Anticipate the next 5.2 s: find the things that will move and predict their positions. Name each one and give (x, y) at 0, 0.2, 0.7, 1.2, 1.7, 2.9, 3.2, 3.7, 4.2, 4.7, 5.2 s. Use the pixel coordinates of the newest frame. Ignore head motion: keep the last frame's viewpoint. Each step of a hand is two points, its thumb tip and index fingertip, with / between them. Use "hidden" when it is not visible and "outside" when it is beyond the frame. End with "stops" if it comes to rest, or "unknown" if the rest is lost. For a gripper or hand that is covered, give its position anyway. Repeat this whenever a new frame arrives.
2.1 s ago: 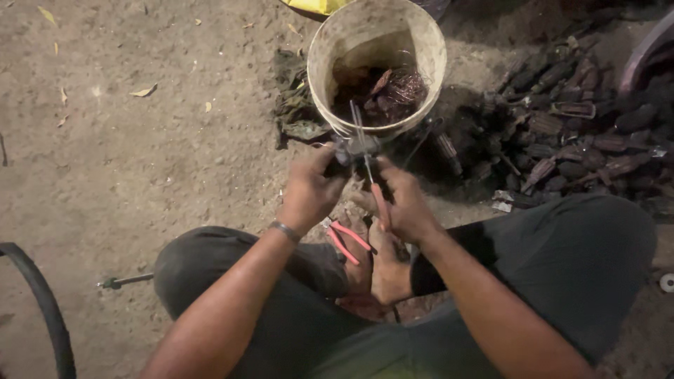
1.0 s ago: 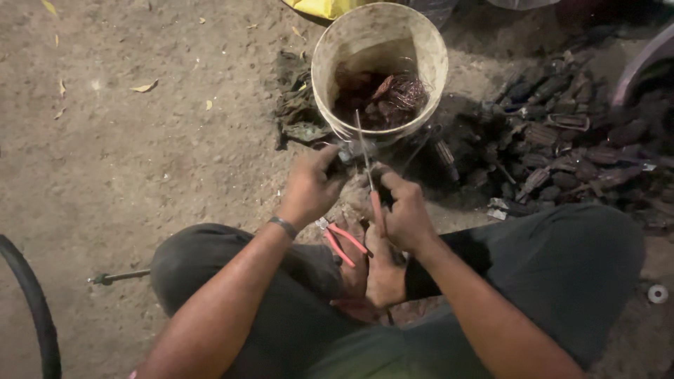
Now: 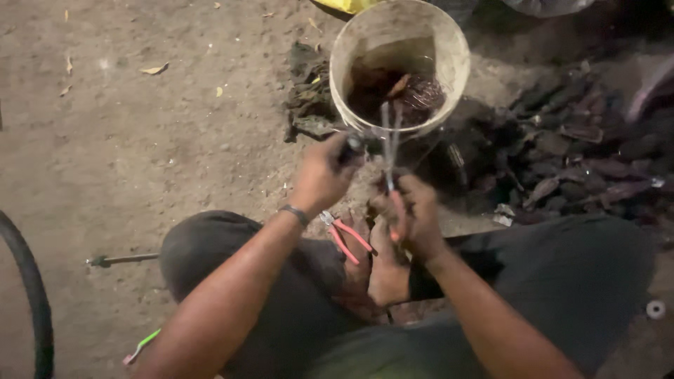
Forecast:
dark motor stator with copper windings: (353, 149) (366, 178) (357, 147) (359, 159) (361, 158) (365, 170) (369, 192) (358, 201) (366, 179) (366, 185) (354, 182)
scissors with reddish-brown handles: (393, 187) (452, 167) (414, 170) (390, 193) stops
left hand: (359, 163)/(357, 147) (366, 185)/(368, 172) (366, 150)/(363, 136) (366, 169)/(365, 148) (367, 168)/(360, 154) (369, 181)/(366, 161) (371, 201)/(371, 187) (368, 186)/(369, 181) (376, 193)/(376, 172) (377, 196)/(366, 178) (370, 179)/(359, 175)
right hand: (383, 194)/(382, 186) (418, 176)/(414, 162) (388, 187)/(408, 170) (404, 141)/(402, 135) (391, 170)/(397, 140) (440, 147)/(432, 140) (451, 144)/(447, 134) (382, 196)/(373, 181) (474, 141)/(524, 109) (403, 180)/(408, 172) (427, 172)/(435, 170)

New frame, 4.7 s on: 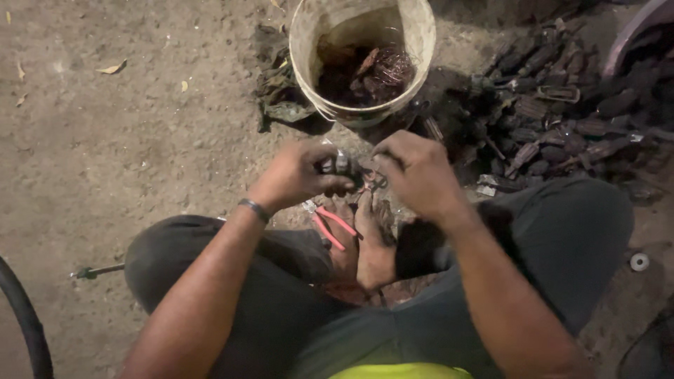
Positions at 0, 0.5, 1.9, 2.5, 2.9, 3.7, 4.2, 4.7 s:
dark motor stator with copper windings: (338, 171) (326, 168) (331, 167) (326, 165) (329, 165) (324, 165) (328, 168) (334, 177)
left hand: (349, 181)/(337, 164) (342, 164)/(331, 161) (343, 161)/(334, 148) (341, 156)/(331, 153) (347, 164)/(334, 158) (341, 159)/(333, 154) (340, 157)/(330, 154) (346, 168)/(341, 162)
right hand: (374, 163)/(378, 154) (397, 152)/(404, 149) (399, 157)/(394, 129) (390, 152)/(394, 147) (397, 152)/(401, 148) (386, 148)/(389, 141) (396, 159)/(390, 134) (377, 152)/(378, 146)

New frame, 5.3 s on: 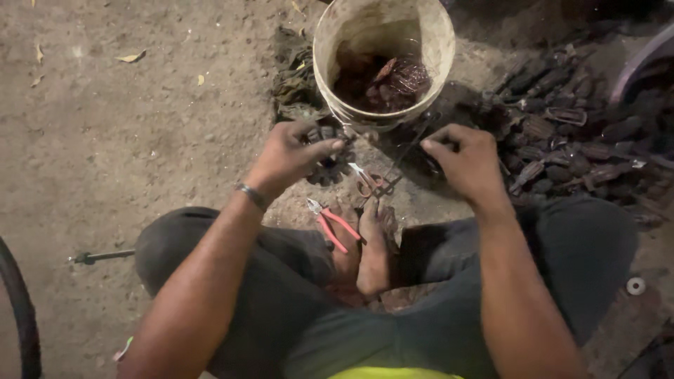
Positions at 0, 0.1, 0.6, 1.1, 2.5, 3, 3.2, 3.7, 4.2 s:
dark motor stator with copper windings: (325, 154) (340, 164) (344, 181) (337, 174) (328, 153) (345, 176) (343, 177) (333, 165) (346, 174)
left hand: (342, 147)/(338, 148) (348, 155)/(344, 149) (359, 181)/(351, 172) (354, 165)/(349, 163) (345, 146)/(340, 146) (358, 172)/(359, 162) (360, 171)/(351, 168) (351, 155)/(338, 159) (358, 169)/(358, 158)
right hand: (425, 146)/(430, 140) (415, 146)/(421, 138) (380, 173)/(378, 162) (402, 160)/(402, 156) (405, 166)/(408, 159) (380, 178)/(370, 168) (395, 166)/(393, 161) (404, 181)/(400, 174) (377, 178)/(371, 164)

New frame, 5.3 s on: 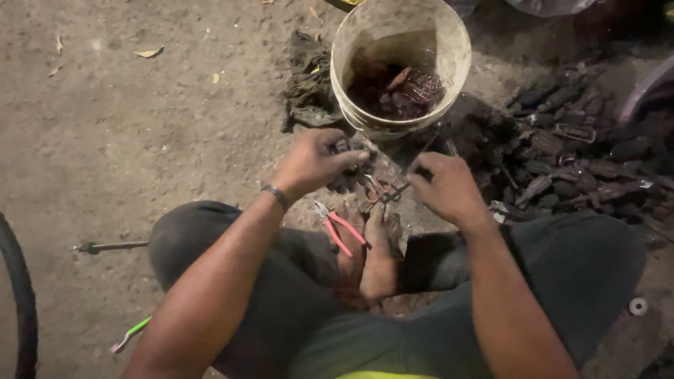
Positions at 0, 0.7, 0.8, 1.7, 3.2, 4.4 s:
dark motor stator with copper windings: (348, 164) (363, 181) (361, 175) (347, 163) (345, 168) (352, 174)
left hand: (369, 157)/(355, 156) (377, 176)/(377, 166) (374, 165)/(372, 161) (366, 142)/(346, 152) (367, 149)/(348, 159) (367, 154)/(356, 158)
right hand: (412, 180)/(416, 172) (390, 161)/(387, 159) (384, 182)/(385, 168) (410, 183)/(408, 178) (410, 179)/(413, 171) (405, 181)/(407, 173)

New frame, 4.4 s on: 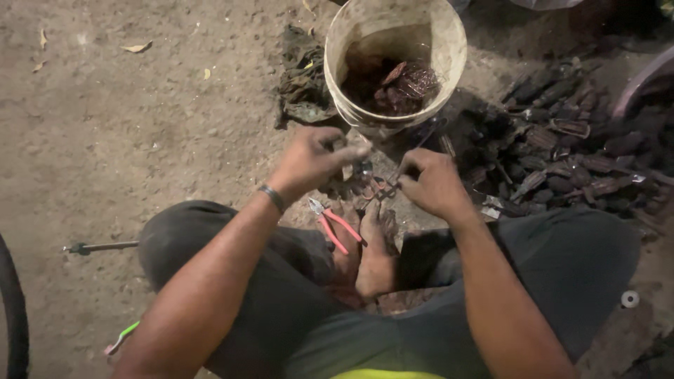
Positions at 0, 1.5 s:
right hand: (400, 177)/(402, 169) (379, 187)/(377, 159)

